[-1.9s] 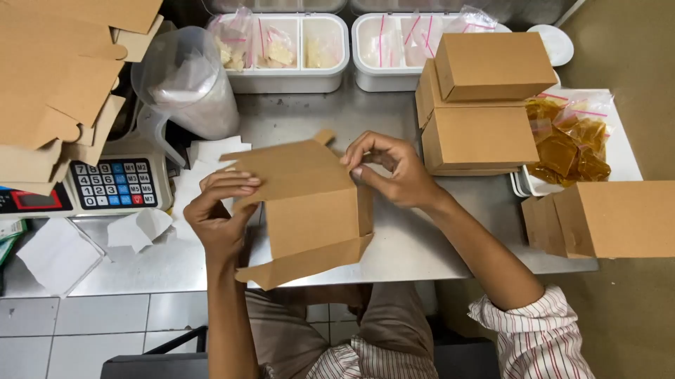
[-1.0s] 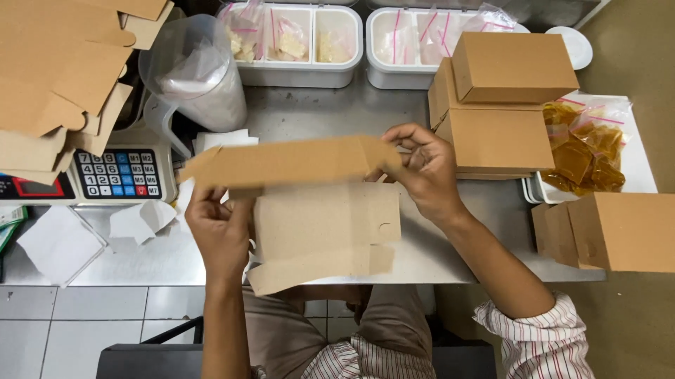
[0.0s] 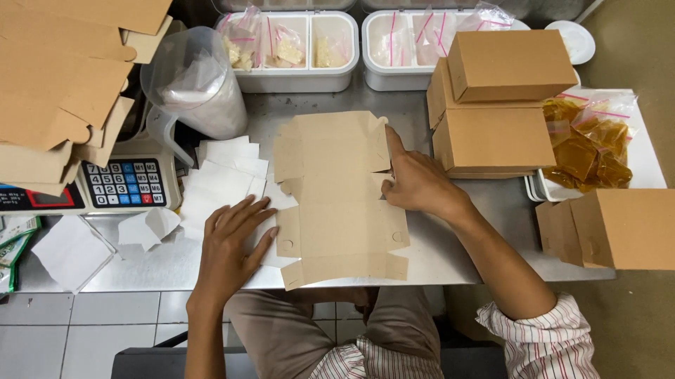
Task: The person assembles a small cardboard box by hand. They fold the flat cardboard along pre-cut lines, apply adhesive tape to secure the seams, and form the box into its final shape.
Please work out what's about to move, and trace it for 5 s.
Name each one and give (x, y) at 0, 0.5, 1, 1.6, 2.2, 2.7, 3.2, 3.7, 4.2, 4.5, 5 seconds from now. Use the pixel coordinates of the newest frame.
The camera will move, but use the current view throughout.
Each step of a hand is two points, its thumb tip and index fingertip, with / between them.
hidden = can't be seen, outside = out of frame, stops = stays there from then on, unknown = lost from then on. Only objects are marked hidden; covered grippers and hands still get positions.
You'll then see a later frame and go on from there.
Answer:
brown cardboard box blank: (340, 200) (337, 203) (337, 203) (337, 203) (330, 203) (324, 215) stops
white paper sheet: (214, 211) (213, 207) (218, 214) (201, 209) (192, 209) stops
left hand: (275, 229)/(276, 212) (249, 219)/(257, 206) (241, 222)/(229, 212) (220, 196)/(193, 186) (345, 159)/(327, 140) (356, 197)/(344, 165) (367, 206)/(344, 162) stops
right hand: (391, 187)/(392, 132) (389, 191)/(391, 132) (377, 168)/(398, 117) (379, 157)/(397, 113) (363, 163)/(353, 150) (365, 155)/(356, 134) (357, 176)/(351, 131) (357, 189)/(349, 130) (364, 162)/(351, 128) (361, 176)/(350, 131) (361, 189)/(350, 129)

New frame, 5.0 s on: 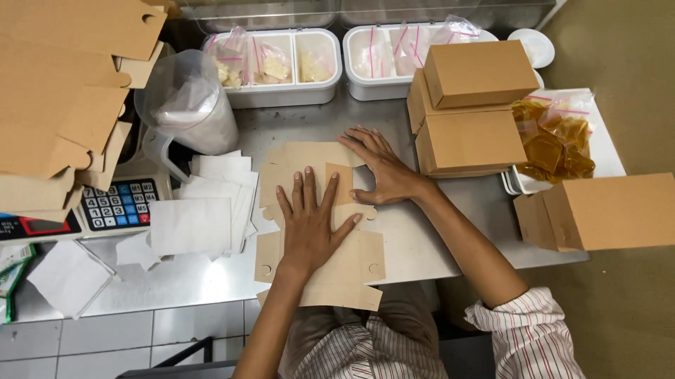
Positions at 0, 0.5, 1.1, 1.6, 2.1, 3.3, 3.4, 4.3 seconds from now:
brown cardboard box blank: (319, 223) (320, 223) (318, 224) (320, 223) (320, 226) (344, 227) stops
left hand: (360, 215)/(336, 175) (360, 217)/(335, 177) (359, 217)/(335, 176) (308, 202)/(271, 173) (290, 192)/(262, 171) (302, 186)/(306, 163) (301, 193)/(307, 164) (299, 172)/(302, 154)
right hand: (351, 196)/(337, 139) (352, 168)/(340, 134) (347, 204)/(334, 145) (354, 171)/(337, 145) (359, 181)/(325, 176) (356, 178)/(330, 175) stops

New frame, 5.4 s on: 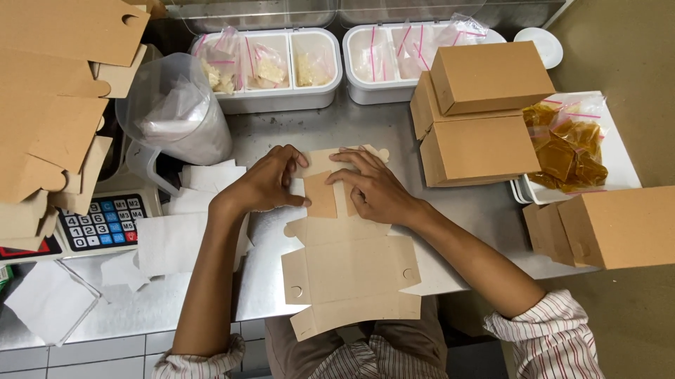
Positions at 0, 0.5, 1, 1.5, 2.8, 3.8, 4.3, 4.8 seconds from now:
left hand: (300, 206)/(302, 170) (297, 180)/(299, 162) (307, 207)/(302, 173) (291, 216)/(285, 177) (261, 272)/(282, 253) (363, 304)/(350, 260) (375, 318)/(351, 258) (373, 317)/(352, 260)
right hand: (357, 187)/(330, 183) (359, 188)/(330, 183) (357, 177)/(348, 180) (377, 206)/(381, 159) (384, 280)/(371, 288) (362, 254)/(356, 228) (351, 291)/(349, 229) (364, 256)/(353, 227)

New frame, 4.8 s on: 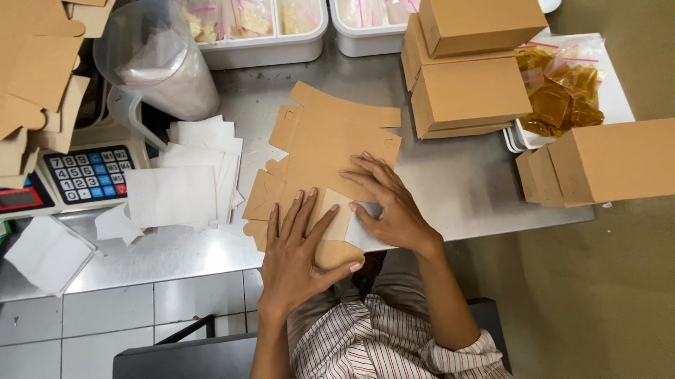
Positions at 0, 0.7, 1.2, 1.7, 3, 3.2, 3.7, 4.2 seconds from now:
left hand: (360, 261)/(338, 205) outside (329, 296)/(325, 274) (299, 252)/(265, 221) (273, 200)/(270, 187) (288, 222)/(293, 200) (290, 199)/(293, 182) (293, 223)/(299, 186)
right hand: (352, 203)/(340, 174) (351, 203)/(338, 183) (354, 202)/(335, 187) (359, 194)/(337, 176) (357, 186)/(314, 186) (349, 182)/(316, 182) (338, 185)/(318, 195) (339, 188)/(319, 196)

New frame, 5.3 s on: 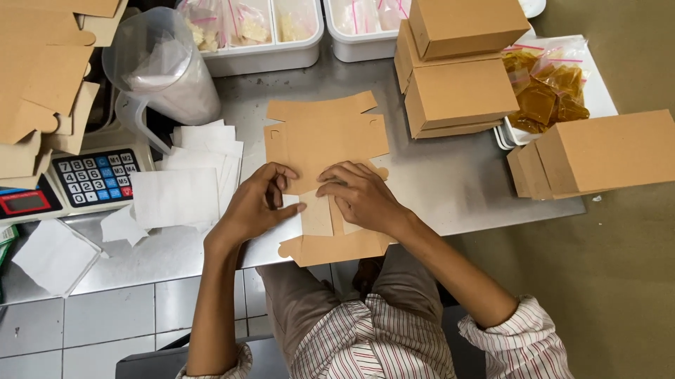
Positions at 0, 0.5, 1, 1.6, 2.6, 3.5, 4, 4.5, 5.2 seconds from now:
brown cardboard box blank: (330, 178) (330, 179) (330, 191) (313, 183) (299, 192) (289, 192) stops
left hand: (297, 211)/(294, 179) (298, 233)/(304, 193) (294, 231)/(293, 205) (258, 167)/(252, 180) (350, 194)/(344, 160) (346, 212)/(349, 164) (341, 203)/(347, 164) stops
right hand: (339, 190)/(322, 196) (362, 194)/(326, 197) (380, 211)/(348, 208) (368, 199)/(373, 188) (393, 209)/(385, 193) (357, 160)/(352, 142) (354, 192)/(350, 151) (354, 227)/(356, 147) (356, 156)/(352, 130)

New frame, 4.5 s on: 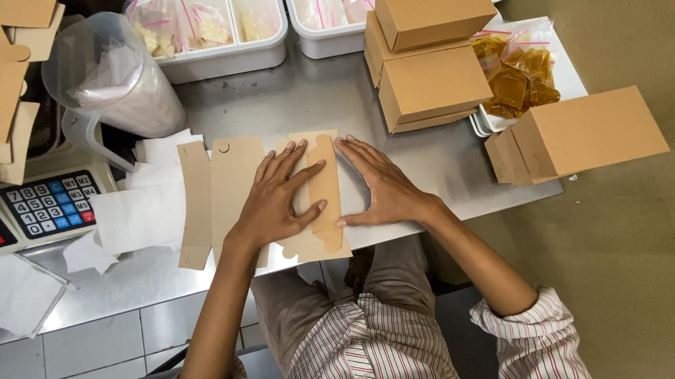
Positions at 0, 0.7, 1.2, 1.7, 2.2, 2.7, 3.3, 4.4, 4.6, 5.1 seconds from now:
brown cardboard box blank: (269, 198) (268, 200) (268, 200) (267, 200) (266, 200) (266, 201) (271, 211) (258, 205) (289, 203) (283, 206)
left hand: (323, 206)/(326, 166) (324, 207)/(326, 166) (322, 202)/(311, 153) (322, 201)/(309, 152) (322, 202)/(309, 152) (320, 204)/(309, 152) (323, 194)/(329, 156) (325, 218)/(326, 190) (340, 212)/(335, 182) (344, 219)/(338, 182)
right hand: (338, 229)/(333, 146) (335, 155)/(327, 129) (337, 227)/(328, 149) (337, 213)/(331, 142) (336, 157)/(324, 128) (337, 220)/(331, 150) (360, 198)/(341, 172) (364, 197)/(363, 178) (372, 192)/(373, 168) (350, 188)/(345, 178)

